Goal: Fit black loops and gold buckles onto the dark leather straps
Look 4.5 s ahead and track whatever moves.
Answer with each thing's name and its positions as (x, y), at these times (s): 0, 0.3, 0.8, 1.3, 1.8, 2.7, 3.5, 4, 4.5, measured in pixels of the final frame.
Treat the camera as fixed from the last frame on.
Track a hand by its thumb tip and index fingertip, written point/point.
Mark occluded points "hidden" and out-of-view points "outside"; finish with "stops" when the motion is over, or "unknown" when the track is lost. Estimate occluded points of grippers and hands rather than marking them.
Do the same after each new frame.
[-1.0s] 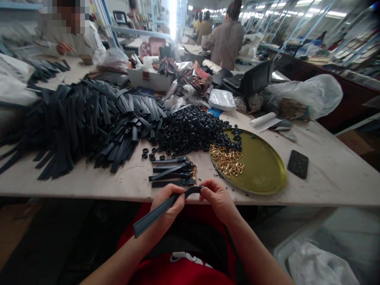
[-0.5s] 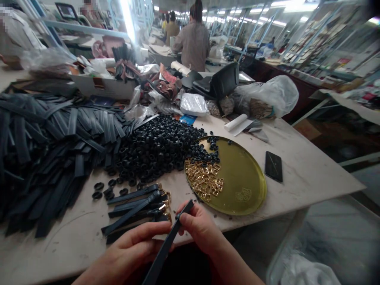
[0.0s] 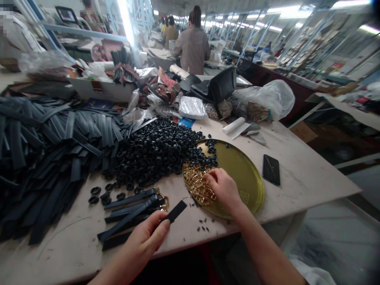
dark leather strap: (172, 216) (165, 233) (143, 277) outside (141, 274) (145, 280) (146, 274) (140, 239) (139, 232)
gold buckle: hidden (204, 175) (158, 268) outside (137, 282) outside (137, 277) hidden hidden
small black loop: hidden hidden hidden hidden hidden hidden hidden (164, 175) (151, 220)
left hand: (171, 222)/(173, 225) (164, 242)/(164, 249) (139, 284)/outside outside (141, 281)/outside outside outside (144, 239)/(146, 245) (140, 233)/(145, 232)
right hand: (206, 176)/(206, 178) (204, 175)/(205, 179) (155, 280)/(166, 261) outside outside/(141, 277) outside/(144, 281) outside/(148, 279) (167, 175)/(169, 172) (147, 222)/(152, 216)

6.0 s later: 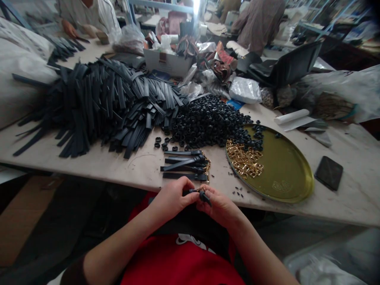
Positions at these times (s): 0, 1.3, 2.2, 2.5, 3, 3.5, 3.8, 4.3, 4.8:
dark leather strap: (194, 192) (195, 186) (179, 156) (177, 159) stops
dark leather strap: hidden hidden (154, 120) (192, 188) (180, 196) (177, 181) (176, 182) (188, 185) (196, 187)
gold buckle: (202, 192) hidden (197, 154) (198, 156) (198, 160) (199, 163) stops
small black loop: hidden hidden hidden hidden hidden hidden (205, 142) (202, 165) (199, 186)
left hand: (199, 194)/(194, 191) (197, 192)/(202, 182) (157, 133)/(158, 134) (187, 214)/(188, 208) (191, 176)/(195, 173) (185, 162)/(191, 166) (187, 166)/(188, 170) (194, 175)/(198, 178) (195, 188)/(193, 197)
right hand: (204, 193)/(201, 194) (200, 187)/(196, 187) (196, 154)/(194, 148) (205, 155)/(204, 161) (207, 143)/(205, 141) (201, 145)/(201, 145) (205, 143)/(205, 143) (204, 164)/(205, 168) (201, 188)/(201, 183)

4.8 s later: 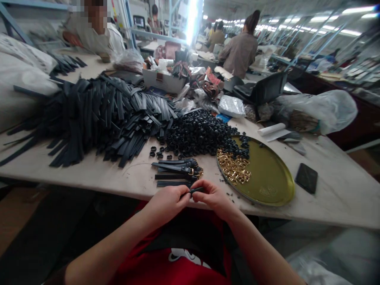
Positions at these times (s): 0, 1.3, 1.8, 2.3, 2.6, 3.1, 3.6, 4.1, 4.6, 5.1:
dark leather strap: (190, 192) (199, 184) (190, 192) (189, 188) (189, 197) (193, 196) (196, 205) (195, 190) (192, 175) (189, 184)
gold buckle: hidden hidden (197, 198) (198, 191) (195, 193) (192, 199) (190, 205) (190, 191) hidden hidden
small black loop: hidden hidden hidden hidden hidden hidden hidden hidden (210, 155) (197, 180)
left hand: (189, 193)/(187, 203) (205, 188)/(205, 189) (194, 200)/(194, 202) (190, 191)/(190, 200) (194, 199)/(197, 207) (194, 201)/(192, 207) (193, 211)/(190, 219) (197, 194)/(195, 189) (189, 175)/(189, 183) (191, 186)/(191, 192)
right hand: (194, 193)/(195, 188) (206, 193)/(205, 193) (194, 207)/(190, 196) (200, 190)/(200, 187) (196, 193)/(195, 192) (198, 194)/(197, 200) (196, 208)/(199, 208) (200, 182)/(198, 194) (210, 159)/(211, 158) (199, 184)/(200, 181)

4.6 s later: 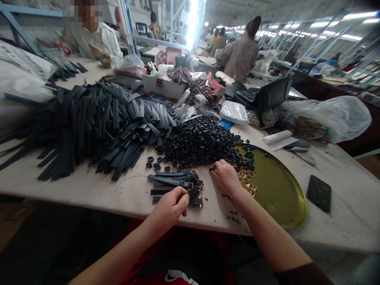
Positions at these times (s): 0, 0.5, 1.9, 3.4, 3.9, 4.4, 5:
dark leather strap: (191, 195) (189, 205) (191, 218) (193, 232) (190, 223) (187, 212) (181, 201)
gold buckle: hidden hidden (187, 221) (208, 232) (205, 223) hidden hidden
small black loop: (211, 167) (197, 204) (194, 220) (202, 231) (199, 222) hidden hidden
left hand: (188, 195)/(188, 204) (189, 211)/(190, 217) (186, 220)/(185, 209) (193, 244)/(194, 242) (189, 230)/(182, 244) (187, 202)/(184, 216) (178, 207)/(172, 221)
right hand: (212, 171)/(213, 171) (199, 209)/(200, 204) (202, 213)/(192, 215) (197, 233)/(198, 231) (195, 221)/(195, 221) (192, 210)/(187, 210) (191, 201)/(187, 199)

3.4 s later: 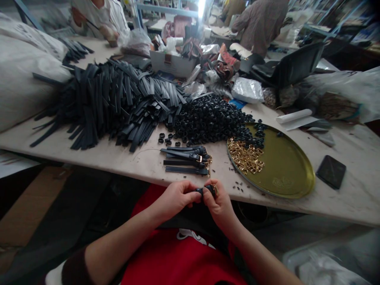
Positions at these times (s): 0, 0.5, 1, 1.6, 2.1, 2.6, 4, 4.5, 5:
dark leather strap: (200, 191) (198, 184) (195, 175) (189, 167) (180, 161) (180, 164) (176, 165) stops
dark leather strap: hidden hidden hidden hidden hidden (121, 136) (197, 163) (199, 181) (198, 188)
small black loop: hidden hidden hidden hidden hidden hidden (206, 158) (206, 177) (205, 184)
left hand: (200, 196)/(201, 196) (197, 187)/(191, 197) (195, 165)/(193, 177) (187, 170)/(182, 180) (160, 143)/(157, 145) (123, 145)/(119, 154) (200, 164)/(198, 171) (201, 183)/(199, 191) (200, 190)/(202, 195)
right hand: (204, 190)/(205, 189) (202, 182)/(202, 183) (200, 172)/(195, 173) (199, 165)/(196, 165) (196, 157)/(198, 157) (197, 163)/(200, 158) (210, 158)/(210, 159) (207, 179)/(206, 173) (208, 184)/(206, 179)

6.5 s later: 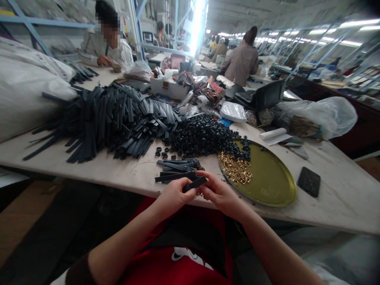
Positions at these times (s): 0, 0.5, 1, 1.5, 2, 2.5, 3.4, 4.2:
dark leather strap: (193, 185) (191, 183) (194, 180) (194, 189) (194, 198) (193, 201) (196, 197) (197, 206)
gold buckle: (211, 174) (201, 188) (201, 184) (202, 185) (199, 194) (198, 198) (191, 197) (195, 205)
left hand: (199, 189)/(195, 193) (196, 188)/(197, 190) (195, 183)/(197, 187) (193, 191)/(193, 199) (197, 201)/(197, 204) (194, 205)/(193, 212) (196, 199)/(192, 206) (199, 211)/(194, 206)
right hand: (201, 189)/(196, 173) (199, 196)/(195, 181) (202, 183)/(201, 179) (204, 182)/(202, 179) (201, 194)/(202, 195) (202, 196)/(203, 201) (200, 190)/(199, 198) (197, 206)/(198, 208)

